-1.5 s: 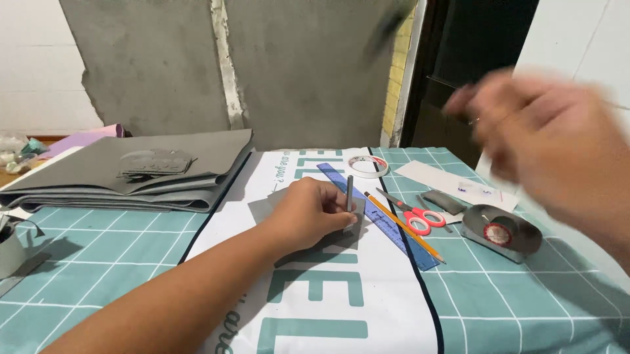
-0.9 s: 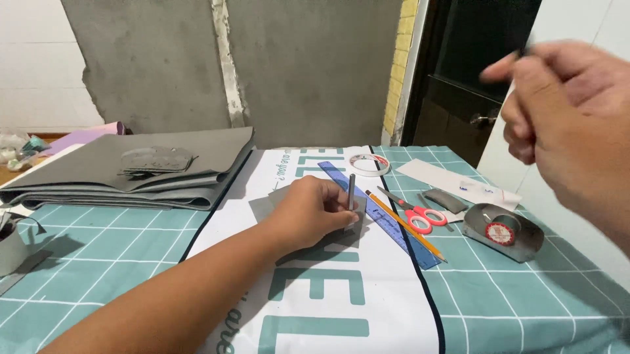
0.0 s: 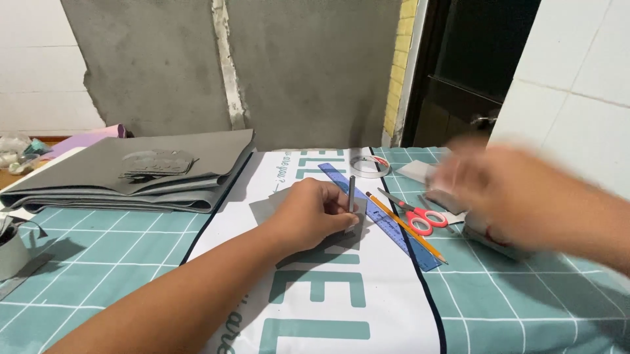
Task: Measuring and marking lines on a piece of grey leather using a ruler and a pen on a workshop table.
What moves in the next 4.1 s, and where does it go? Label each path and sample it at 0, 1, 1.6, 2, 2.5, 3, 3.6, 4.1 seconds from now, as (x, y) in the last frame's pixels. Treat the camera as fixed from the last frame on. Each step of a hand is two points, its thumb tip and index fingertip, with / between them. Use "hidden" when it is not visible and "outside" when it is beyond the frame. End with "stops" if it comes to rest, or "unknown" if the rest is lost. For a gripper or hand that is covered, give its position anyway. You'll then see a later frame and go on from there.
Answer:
small black hammer: hidden hidden (562, 16) (393, 159) (388, 220) hidden hidden (390, 171)
right hand: (479, 163)/(462, 154) (487, 127)/(464, 119) (494, 96)/(477, 125) (462, 164)/(450, 185) (446, 188)/(434, 210) (486, 102)/(471, 135) (489, 100)/(470, 134) (447, 179)/(450, 208)

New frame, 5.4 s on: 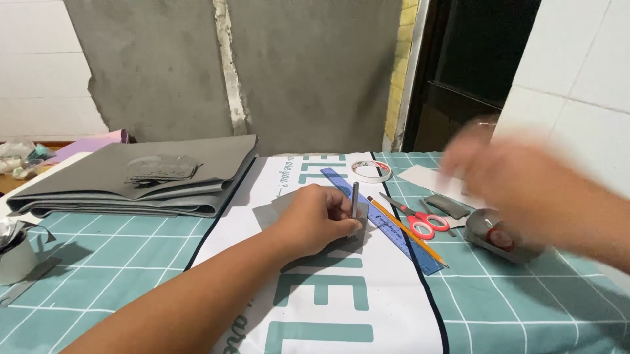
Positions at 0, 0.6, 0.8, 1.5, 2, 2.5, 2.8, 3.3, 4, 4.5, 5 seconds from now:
small black hammer: (404, 123) (491, 67) (526, 45) (396, 179) (459, 114) (540, 32) (556, 23) (412, 152) (379, 200) stops
metal pronged stitching chisel: (355, 207) (354, 207) (356, 208) (356, 208) (356, 208) (357, 207) (358, 209) (357, 209) (354, 206) (350, 200) (325, 177)
left hand: (359, 225)/(343, 229) (358, 225)/(340, 228) (359, 225)/(339, 226) (360, 226)/(341, 227) (360, 227)/(339, 227) (360, 226)/(341, 228) (361, 226)/(341, 228) (361, 225)/(339, 227) (354, 216)/(354, 220) (355, 209)/(353, 217) (328, 170)/(331, 185)
right hand: (472, 169)/(462, 180) (475, 155)/(461, 172) (494, 129)/(472, 149) (450, 190)/(448, 222) (494, 120)/(491, 155) (509, 128)/(479, 131) (511, 109)/(486, 130) (450, 173)/(463, 210) (384, 206)/(393, 207) (372, 198)/(362, 198) (377, 206)/(353, 191)

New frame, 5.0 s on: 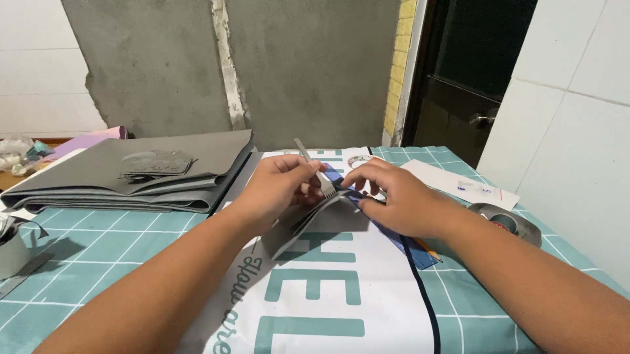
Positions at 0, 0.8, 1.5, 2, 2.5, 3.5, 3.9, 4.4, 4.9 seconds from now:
small black hammer: (356, 195) (356, 195) (356, 195) (356, 195) (370, 200) (365, 125) (372, 171) (394, 63) (375, 184)
metal pronged stitching chisel: (315, 170) (315, 170) (332, 198) (343, 207) (343, 206) (345, 206) stops
small grey leather piece: (303, 211) (304, 216) (311, 233) stops
left hand: (318, 163)/(320, 178) (317, 163)/(320, 178) (341, 199)/(340, 207) (348, 219)/(346, 218) (348, 222)/(345, 224) (352, 219)/(353, 223) stops
right hand: (367, 199)/(343, 184) (356, 212)/(348, 213) (378, 198)/(365, 205) (363, 224)/(351, 214) (403, 210)/(402, 207) (427, 144)/(418, 157) (437, 189)/(434, 204) (477, 128)/(451, 157) (446, 181)/(433, 208)

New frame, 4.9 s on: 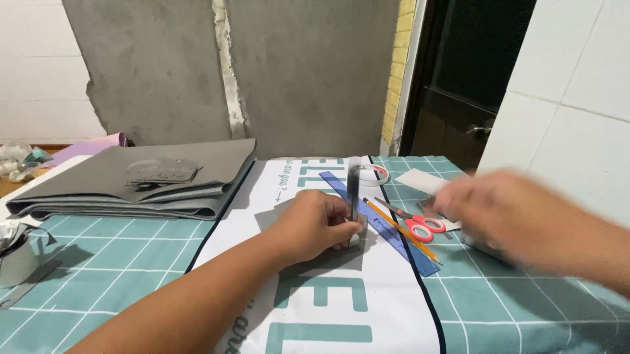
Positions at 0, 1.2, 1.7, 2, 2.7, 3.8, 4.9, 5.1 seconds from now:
small black hammer: (389, 192) (428, 73) (392, 154) (385, 189) hidden hidden (510, 81) (393, 147)
left hand: (355, 228)/(357, 234) (360, 228)/(350, 238) (360, 229)/(347, 237) (361, 229)/(350, 238) (360, 229)/(343, 237) stops
right hand: (449, 190)/(436, 216) (487, 137)/(457, 174) (451, 168)/(438, 199) (439, 191)/(434, 228) (484, 136)/(466, 162) (471, 151)/(455, 177) (486, 134)/(457, 154) (458, 169)/(445, 202)

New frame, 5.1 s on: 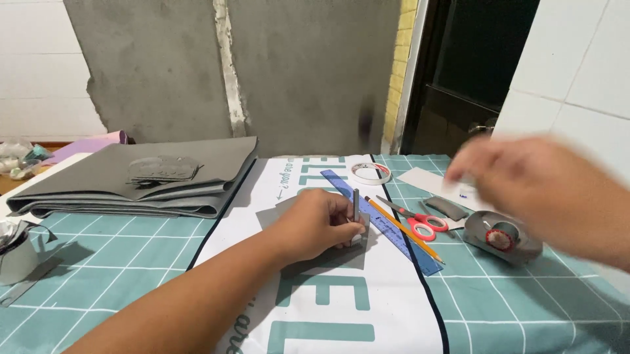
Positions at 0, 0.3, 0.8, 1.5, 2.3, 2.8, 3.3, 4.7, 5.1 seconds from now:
small black hammer: (396, 143) (408, 96) (397, 153) (411, 97) (370, 153) (353, 176) (366, 202) hidden hidden
metal pronged stitching chisel: (355, 215) (355, 214) (356, 216) (356, 214) (356, 215) (354, 212) (350, 203) (345, 195) (348, 192)
left hand: (363, 227)/(346, 235) (362, 227)/(345, 234) (362, 227)/(343, 234) (362, 227)/(343, 233) (362, 227)/(345, 234) (357, 223)/(354, 226) (354, 207)/(352, 221) (346, 181)/(350, 203) (350, 188)/(350, 189)
right hand: (462, 164)/(449, 198) (473, 144)/(454, 182) (455, 171)/(447, 203) (480, 147)/(466, 177) (479, 141)/(464, 174) (381, 176)/(379, 190) (375, 207)/(377, 207) (353, 194)/(342, 185) (346, 213)/(337, 191)

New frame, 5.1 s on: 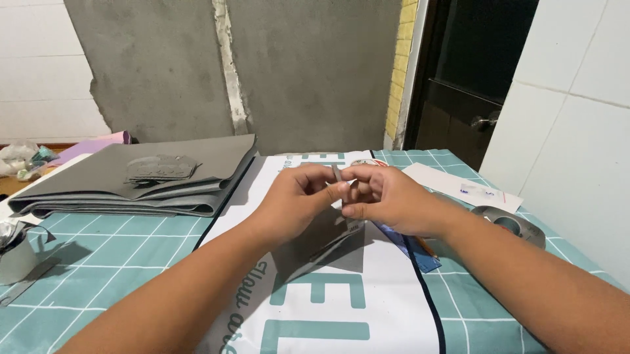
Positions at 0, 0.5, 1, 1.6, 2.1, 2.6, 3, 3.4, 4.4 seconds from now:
metal pronged stitching chisel: (342, 190) (370, 177) (371, 170) (349, 181) (353, 192) (348, 186) (350, 194) (350, 193) (356, 193)
small grey leather piece: (313, 234) (323, 215) (320, 219) (314, 198) (313, 195) (314, 195) (314, 196) (313, 199) (300, 235)
left hand: (343, 185)/(344, 186) (334, 186)/(336, 167) (341, 190)/(339, 181) (325, 172)/(326, 166) (324, 168)/(329, 157) (324, 169)/(327, 157) (323, 171)/(330, 160) (326, 171)/(324, 159) (328, 199)/(323, 205)
right hand: (339, 211)/(330, 189) (360, 185)/(356, 180) (362, 180)/(356, 175) (352, 193)/(346, 185) (352, 194)/(348, 192) (349, 195)/(344, 194) (348, 198)/(345, 197) (348, 196)/(346, 195) (335, 193)/(329, 192)

